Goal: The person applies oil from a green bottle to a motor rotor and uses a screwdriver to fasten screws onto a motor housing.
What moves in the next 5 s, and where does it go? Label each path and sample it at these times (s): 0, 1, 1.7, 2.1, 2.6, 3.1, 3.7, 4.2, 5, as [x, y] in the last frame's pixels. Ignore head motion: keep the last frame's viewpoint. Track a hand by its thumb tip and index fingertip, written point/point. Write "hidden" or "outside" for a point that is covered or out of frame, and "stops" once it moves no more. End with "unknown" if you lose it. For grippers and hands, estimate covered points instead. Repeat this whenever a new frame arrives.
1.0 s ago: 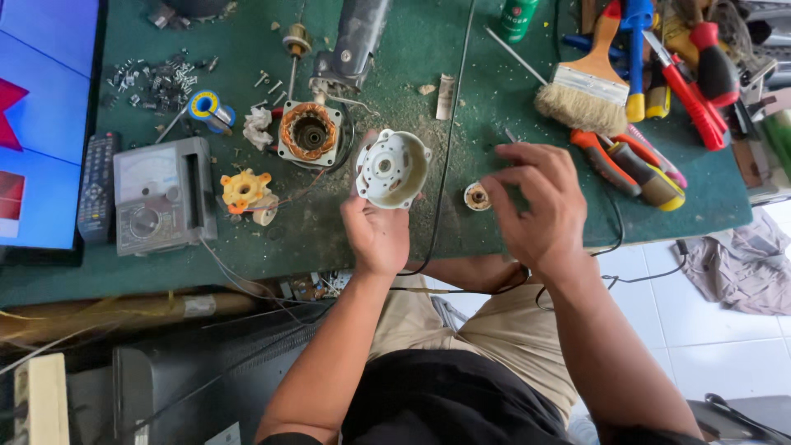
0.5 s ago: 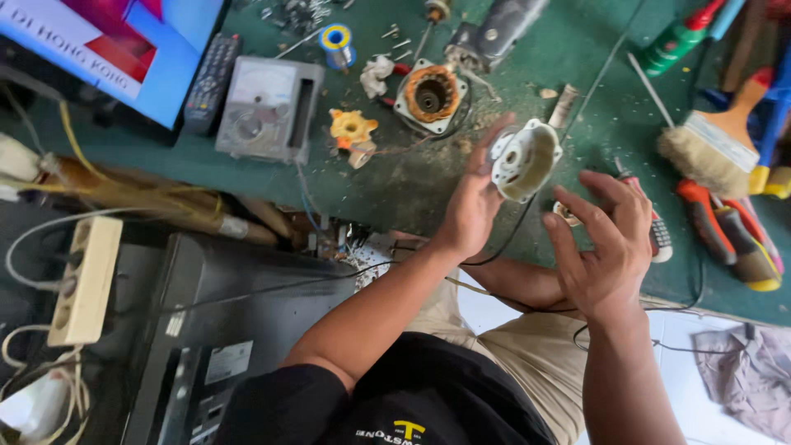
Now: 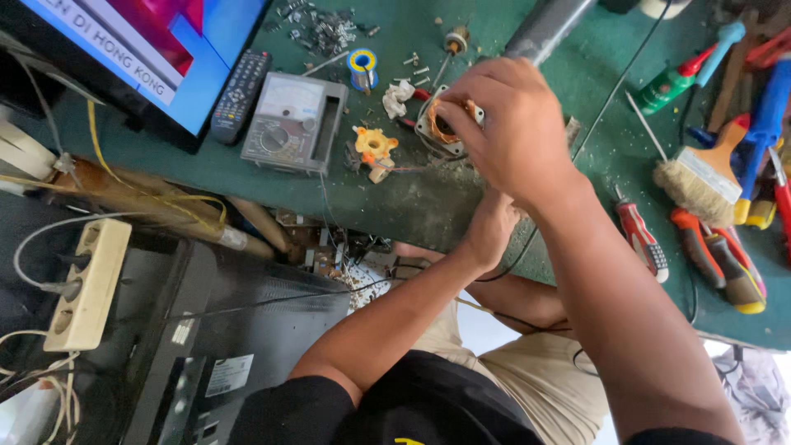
green oil bottle with red nozzle: [669, 85] [669, 85] [701, 82] [699, 196] [597, 216] [580, 202] [578, 200] stops
left hand: [514, 176]/[537, 171] [502, 190]/[514, 152] [491, 182]/[510, 170] [497, 184]/[506, 177] [503, 188]/[505, 179] [510, 189]/[509, 182] [507, 189]/[507, 181] [505, 187]/[505, 182] [500, 181]/[510, 173]
right hand: [443, 107]/[445, 104] [572, 4]/outside [691, 76]/[725, 72] [672, 208]/[715, 179] [574, 227]/[603, 194] [563, 206]/[582, 177] [563, 199]/[579, 175] [558, 201]/[574, 172] [560, 196]/[577, 169]

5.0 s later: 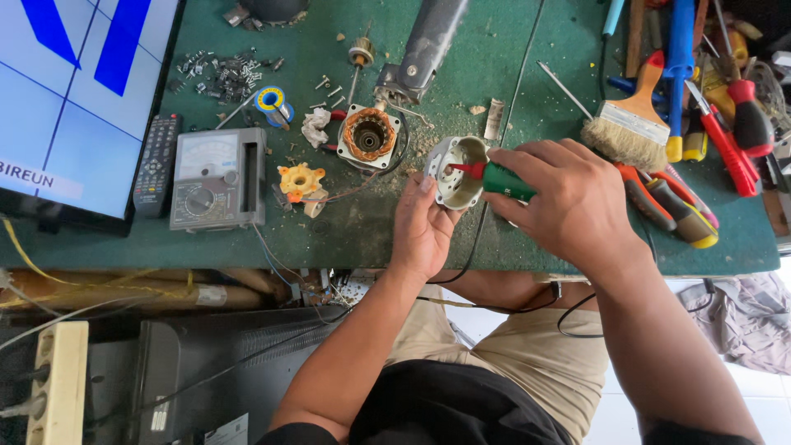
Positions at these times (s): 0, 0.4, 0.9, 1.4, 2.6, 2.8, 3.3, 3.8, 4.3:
white metal motor end cover: [456, 172] [455, 171] [451, 172] [455, 174] [457, 175] [460, 178] [445, 190] [436, 195] [449, 211]
green oil bottle with red nozzle: [503, 179] [515, 174] [555, 99] [551, 109] stops
left hand: [431, 181]/[440, 170] [426, 179]/[438, 171] [418, 179]/[440, 161] [421, 177]/[448, 162] [440, 189]/[443, 184] [442, 193]/[441, 187] [429, 213]/[426, 200] [403, 211]/[420, 181] [413, 226]/[430, 195]
right hand: [486, 185]/[493, 155] [495, 185]/[512, 146] [543, 106]/[569, 83] [453, 218]/[449, 181] [443, 236]/[451, 180] [480, 213]/[457, 176] [486, 229]/[445, 185] [486, 257]/[459, 196] [442, 276]/[432, 213]

